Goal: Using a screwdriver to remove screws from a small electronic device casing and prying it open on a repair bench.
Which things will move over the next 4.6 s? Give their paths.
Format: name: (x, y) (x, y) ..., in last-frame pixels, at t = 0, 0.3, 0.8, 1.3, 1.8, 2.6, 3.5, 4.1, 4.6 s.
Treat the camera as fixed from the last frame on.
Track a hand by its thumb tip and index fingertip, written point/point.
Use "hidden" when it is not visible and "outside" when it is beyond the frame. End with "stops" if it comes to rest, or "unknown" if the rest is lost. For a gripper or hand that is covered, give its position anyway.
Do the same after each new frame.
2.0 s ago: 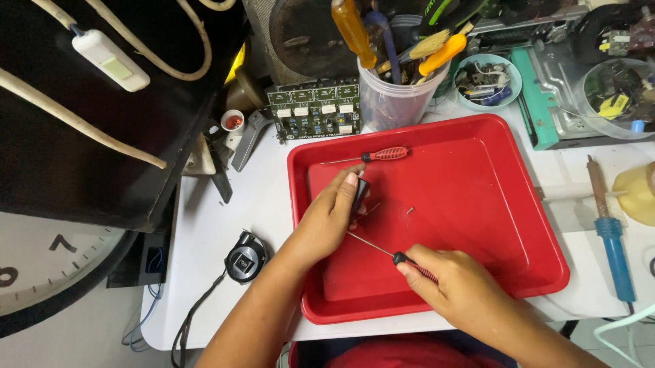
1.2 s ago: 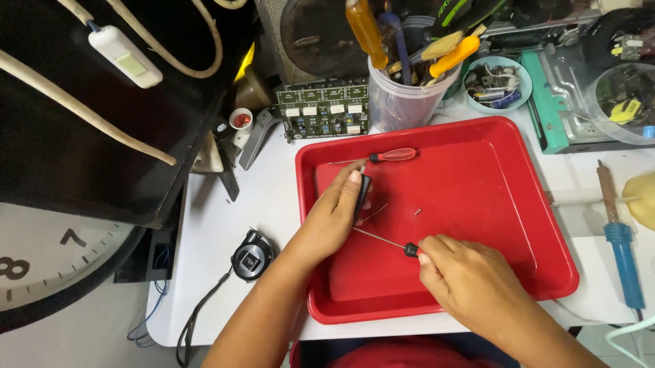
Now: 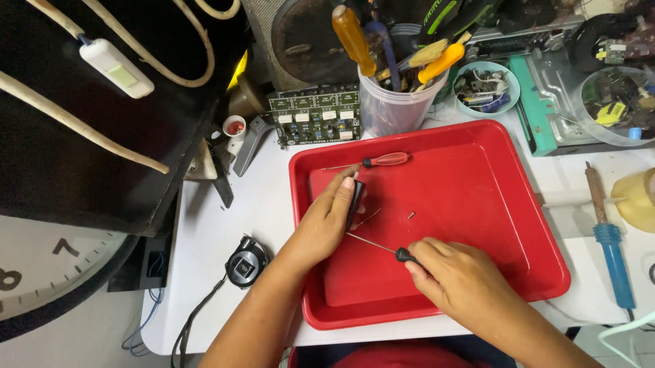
right hand: (410, 267)/(421, 267) (405, 269)/(411, 257) (399, 263)/(408, 264) (406, 264)/(413, 268) (399, 263)/(401, 248) (411, 263)/(414, 271) (405, 263)/(414, 257) (405, 266)/(410, 255) (404, 265)/(408, 249)

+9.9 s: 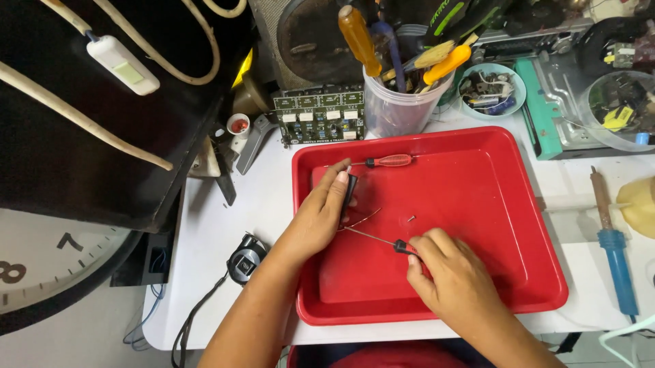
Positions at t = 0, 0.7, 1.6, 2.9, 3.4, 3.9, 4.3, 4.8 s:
small black electronic device casing: (349, 195) (348, 195) (349, 195) (349, 195) (349, 194) (336, 188) (325, 187) (329, 187)
red and black handled screwdriver: (400, 246) (399, 248) (400, 250) (406, 250) (466, 225) (445, 224) (459, 216) (457, 211)
left hand: (343, 176)/(351, 161) (342, 175)/(351, 160) (343, 177)/(351, 161) (343, 175)/(350, 158) (343, 175)/(349, 157) (330, 166)/(335, 150) (314, 160)/(329, 144) (303, 155)/(341, 147)
right hand: (415, 261)/(412, 251) (410, 263)/(411, 248) (412, 263)/(416, 255) (415, 259)/(418, 250) (469, 243)/(473, 221) (442, 236)/(446, 220) (458, 226)/(458, 208) (458, 221)/(467, 218)

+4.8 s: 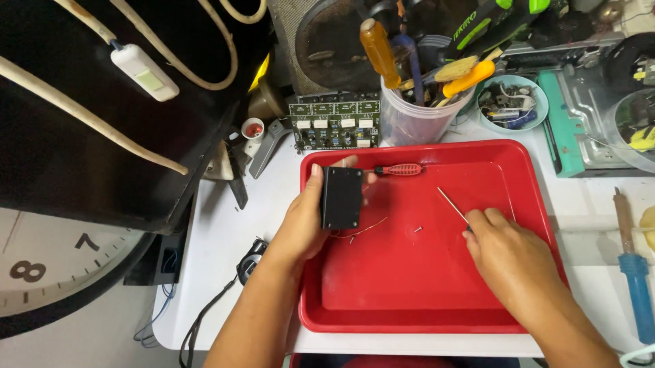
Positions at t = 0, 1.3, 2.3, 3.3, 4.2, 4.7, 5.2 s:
small black electronic device casing: (341, 198) (322, 190) (327, 192) (350, 201) (359, 204) (366, 211) (379, 216)
red and black handled screwdriver: (469, 225) (452, 202) (478, 226) (473, 214) (428, 235) (434, 239) (452, 251)
left hand: (316, 166)/(354, 158) (290, 157)/(343, 152) (295, 158)/(348, 156) (359, 200)/(367, 165) (370, 208)/(377, 169) (371, 215)/(385, 186) (384, 236)/(392, 188)
right hand: (470, 236)/(479, 234) (427, 235)/(424, 222) (412, 254)/(406, 258) (477, 232)/(480, 221) (437, 250)/(434, 241) (443, 255)/(436, 244) (462, 261)/(450, 260)

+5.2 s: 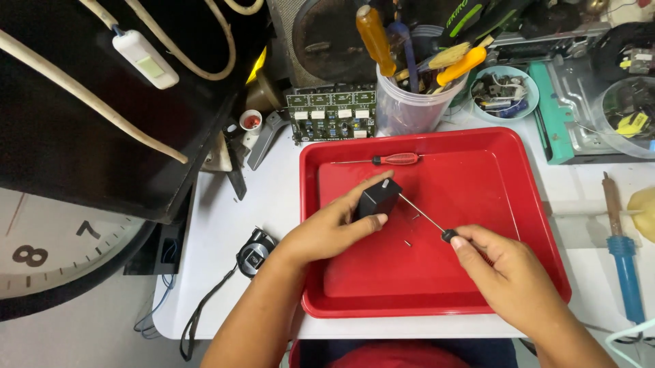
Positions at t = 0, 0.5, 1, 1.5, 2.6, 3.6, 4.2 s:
red and black handled screwdriver: (448, 235) (444, 236) (437, 236) (435, 237) stops
left hand: (382, 219)/(389, 173) (379, 217)/(388, 170) (381, 215)/(383, 198) (373, 219)/(383, 163) (375, 220)/(385, 162) (372, 217)/(380, 160) (373, 218)/(379, 163)
right hand: (458, 244)/(447, 244) (455, 234)/(428, 253) (450, 244)/(429, 248) (444, 236)/(431, 262) (439, 241)/(459, 260) (450, 234)/(436, 256) (444, 238)/(441, 260)

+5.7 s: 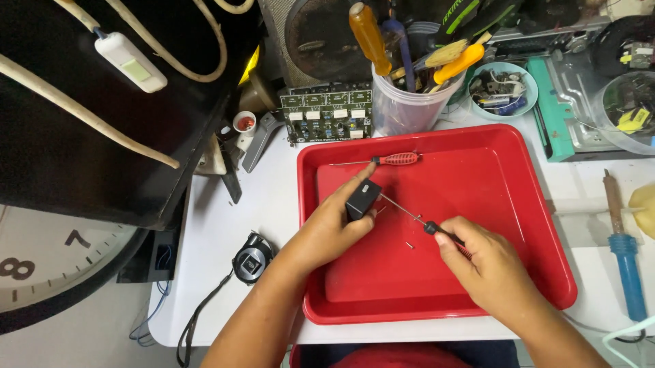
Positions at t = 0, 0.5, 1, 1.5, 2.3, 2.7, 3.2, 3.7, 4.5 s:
right hand: (440, 240)/(444, 247) (435, 247)/(443, 232) (446, 239)/(453, 256) (444, 243)/(449, 237) (443, 240)/(436, 250) (446, 240)/(451, 254) (438, 246)/(446, 236) (445, 238)/(447, 246) (441, 245)/(442, 234)

